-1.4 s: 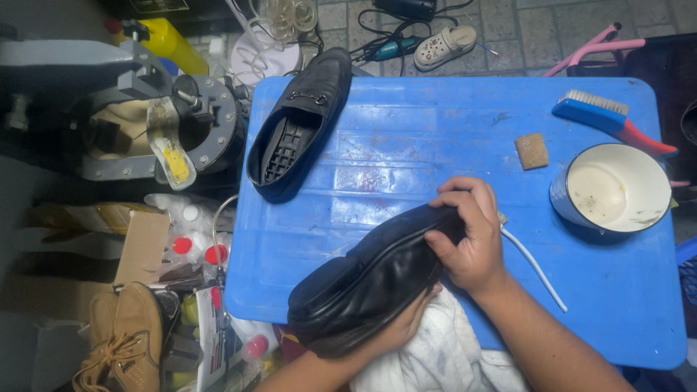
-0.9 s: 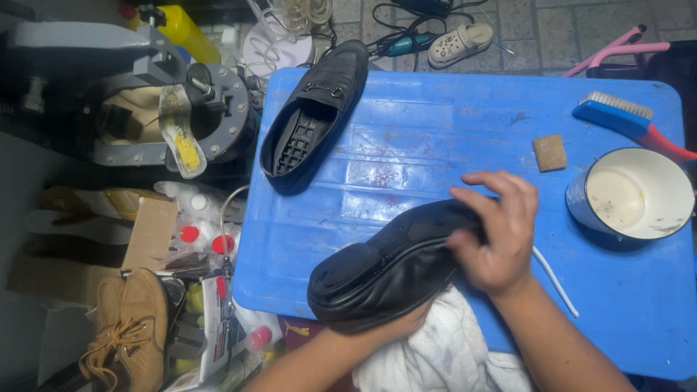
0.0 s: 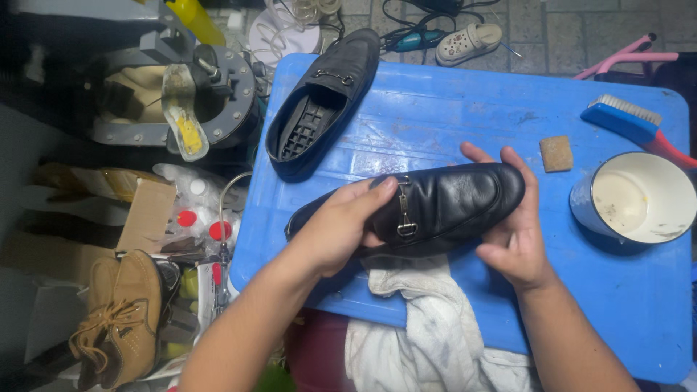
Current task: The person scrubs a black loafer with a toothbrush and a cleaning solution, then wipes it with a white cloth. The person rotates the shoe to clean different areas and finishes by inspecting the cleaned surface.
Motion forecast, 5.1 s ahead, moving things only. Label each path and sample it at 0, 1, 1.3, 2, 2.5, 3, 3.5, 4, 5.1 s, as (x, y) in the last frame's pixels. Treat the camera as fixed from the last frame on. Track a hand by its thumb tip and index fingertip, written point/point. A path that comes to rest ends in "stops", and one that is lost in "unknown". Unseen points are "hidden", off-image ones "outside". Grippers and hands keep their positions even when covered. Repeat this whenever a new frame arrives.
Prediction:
black leather loafer with metal buckle: (414, 212) (444, 215) (442, 215) (453, 202) (463, 208) (460, 200) (459, 211) (469, 204) (450, 193)
left hand: (390, 180)/(412, 197) (309, 212)/(310, 197) (401, 262)/(331, 192) (346, 228)/(368, 202) (385, 256)/(396, 221) (416, 264)/(406, 230) (426, 289)/(413, 267) (403, 281)/(376, 226) (422, 299)/(408, 257)
right hand: (467, 251)/(509, 149) (550, 184)/(525, 172) (540, 194)/(524, 158) (509, 203)/(475, 173) (539, 184)/(470, 167) (539, 196)/(480, 169) (540, 196)/(485, 172) (577, 212)/(520, 157) (529, 193)/(458, 163)

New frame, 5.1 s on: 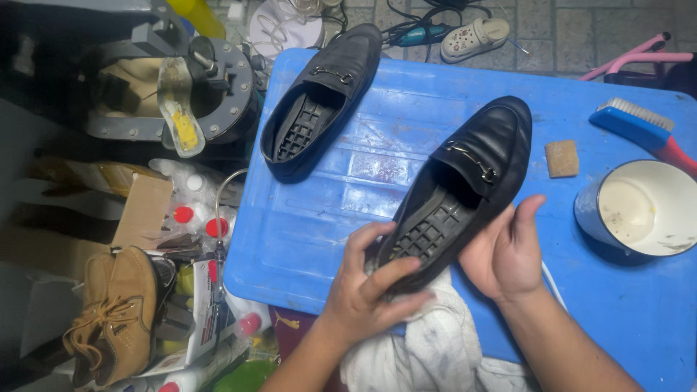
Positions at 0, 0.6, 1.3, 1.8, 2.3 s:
black leather loafer with metal buckle: (457, 194) (476, 192) (554, 149) (528, 169) (528, 175)
left hand: (424, 301)/(412, 260) (459, 202)/(457, 143) (439, 198)/(460, 168) (451, 257)/(460, 203) (412, 225)/(426, 191)
right hand: (542, 196)/(467, 162) (537, 196)/(473, 170) (558, 208)/(516, 165) (561, 200)/(524, 161) (564, 195)/(553, 138)

